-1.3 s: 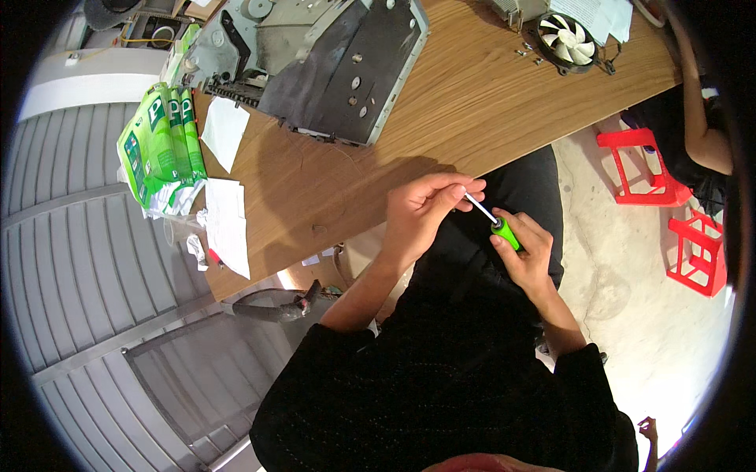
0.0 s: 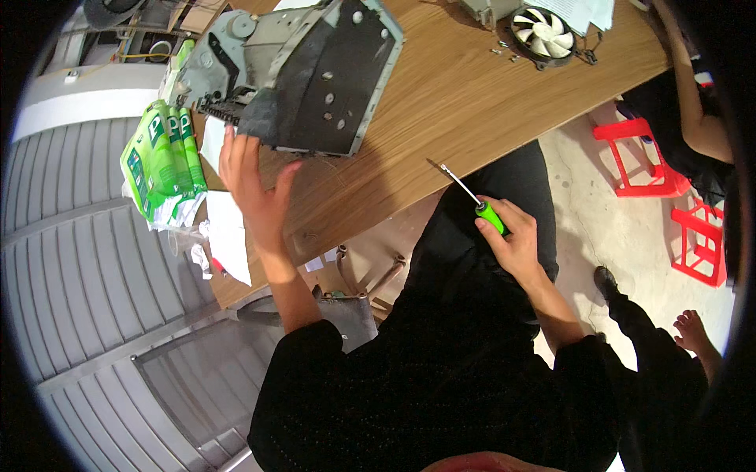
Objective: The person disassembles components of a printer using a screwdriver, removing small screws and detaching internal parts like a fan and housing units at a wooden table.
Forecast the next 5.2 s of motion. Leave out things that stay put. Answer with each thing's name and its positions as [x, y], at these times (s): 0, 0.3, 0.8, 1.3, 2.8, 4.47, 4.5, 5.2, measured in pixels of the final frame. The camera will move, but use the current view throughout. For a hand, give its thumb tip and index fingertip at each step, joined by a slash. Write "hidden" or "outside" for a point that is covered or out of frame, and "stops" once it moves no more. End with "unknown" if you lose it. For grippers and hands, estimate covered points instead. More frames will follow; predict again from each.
grey printer chassis: [295, 73] [284, 56] [277, 45] [276, 48] [290, 29] stops
black fan with white blades: [543, 34] [543, 34] [543, 34] [543, 34] [543, 34] [394, 57] [390, 65] [417, 82]
silver finned heatsink: [488, 9] [488, 9] [488, 9] [488, 9] outside [438, 108] stops
left hand: [291, 156]/[253, 134] [329, 103]/[277, 73] [368, 48]/[318, 15] [363, 47]/[317, 8] [486, 18]/outside [398, 96]/[368, 3] [393, 111]/[367, 20] [423, 132]/[408, 47]

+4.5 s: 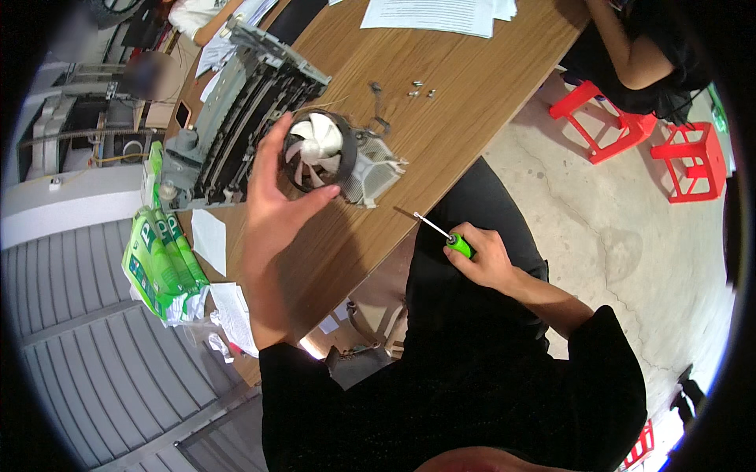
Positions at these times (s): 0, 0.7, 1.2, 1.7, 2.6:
black fan with white blades: [318, 151] [346, 157] [351, 160] [355, 161] [369, 157]
left hand: [335, 189]/[288, 115] [367, 197]/[328, 127] [367, 198]/[336, 130] [373, 201]/[345, 132] [354, 176]/[351, 135]

